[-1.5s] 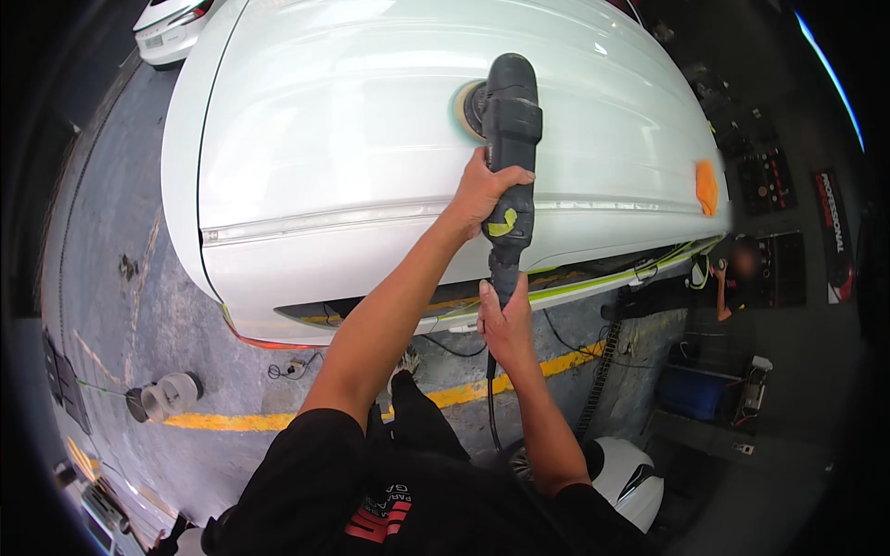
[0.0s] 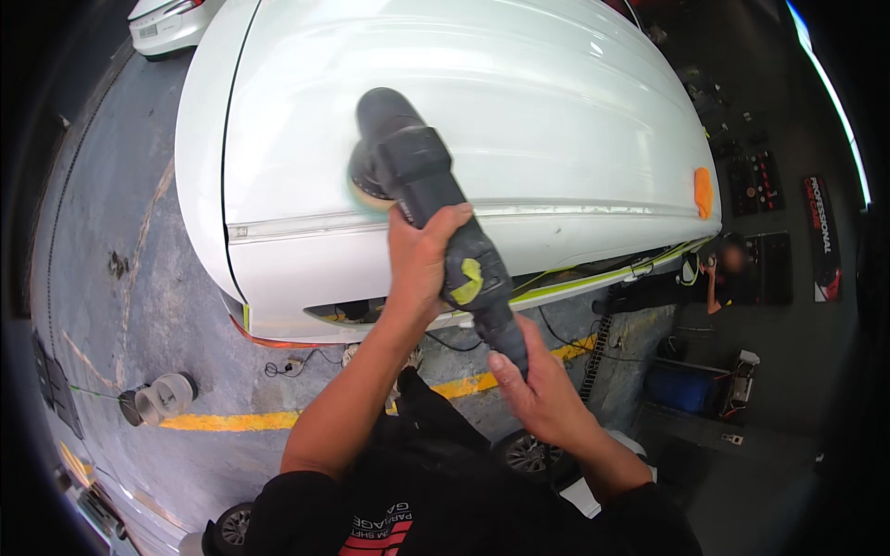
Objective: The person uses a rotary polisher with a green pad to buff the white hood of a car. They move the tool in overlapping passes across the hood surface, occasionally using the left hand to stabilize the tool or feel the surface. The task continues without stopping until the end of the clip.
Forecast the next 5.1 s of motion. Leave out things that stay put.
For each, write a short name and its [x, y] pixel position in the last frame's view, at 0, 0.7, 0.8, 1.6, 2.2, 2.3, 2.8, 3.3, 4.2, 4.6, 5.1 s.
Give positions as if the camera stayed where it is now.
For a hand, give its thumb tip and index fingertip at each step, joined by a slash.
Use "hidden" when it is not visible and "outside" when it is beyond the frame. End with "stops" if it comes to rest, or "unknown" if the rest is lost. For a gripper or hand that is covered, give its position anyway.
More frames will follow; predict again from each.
black rotary polisher with green pad: [428, 203] [561, 203] [579, 203] [361, 231] [588, 220] [597, 222] [511, 222] [290, 246] [519, 146] [440, 135] [305, 152]
left hand: [462, 207]/[439, 199] [591, 208]/[559, 199] [606, 205]/[584, 196] [386, 243]/[397, 234] [613, 258]/[585, 223] [619, 258]/[592, 223] [537, 269]/[507, 228] [316, 266]/[329, 247] [548, 175]/[519, 153] [473, 166]/[442, 147] [335, 168]/[322, 158]
right hand: [492, 358]/[506, 312] [594, 340]/[599, 312] [608, 332]/[610, 311] [436, 369]/[453, 323] [568, 346]/[580, 329] [572, 341]/[583, 326] [505, 362]/[524, 337] [374, 373]/[389, 328] [528, 260]/[568, 221] [478, 259]/[512, 207] [378, 261]/[402, 193]

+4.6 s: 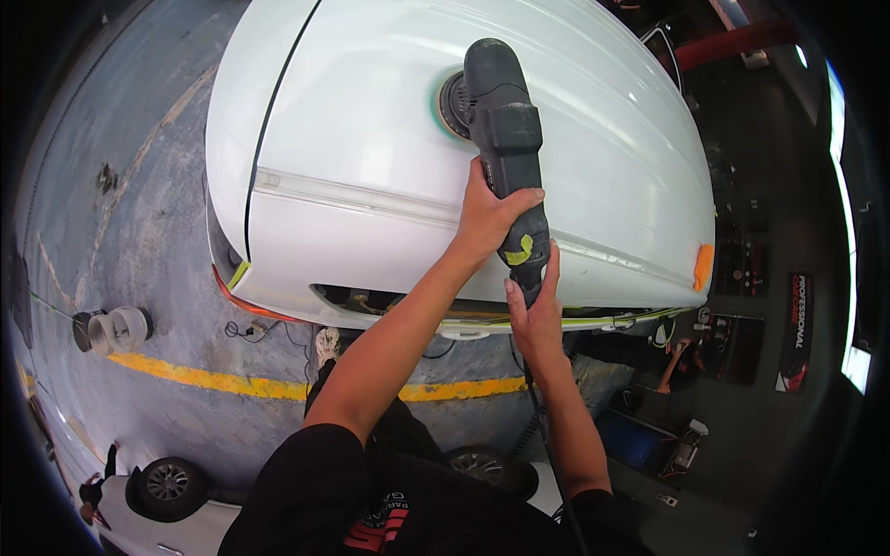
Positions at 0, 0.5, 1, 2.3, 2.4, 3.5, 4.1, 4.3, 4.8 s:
black rotary polisher with green pad: [512, 150] [375, 117] [541, 166] [469, 43] [490, 50] [532, 61] [620, 108] [610, 108] [534, 73]
left hand: [540, 192]/[507, 162] [406, 146]/[387, 130] [434, 191]/[399, 138] [369, 196]/[357, 162] [368, 196]/[356, 162] [367, 194]/[358, 160] [374, 197]/[363, 163] stops
right hand: [510, 281]/[555, 239] [415, 256]/[460, 195] [526, 279]/[572, 251] [461, 139]/[504, 94] [473, 145]/[514, 100] [521, 150]/[562, 113] [599, 173]/[633, 159] [584, 175]/[622, 159] [513, 163]/[559, 130]

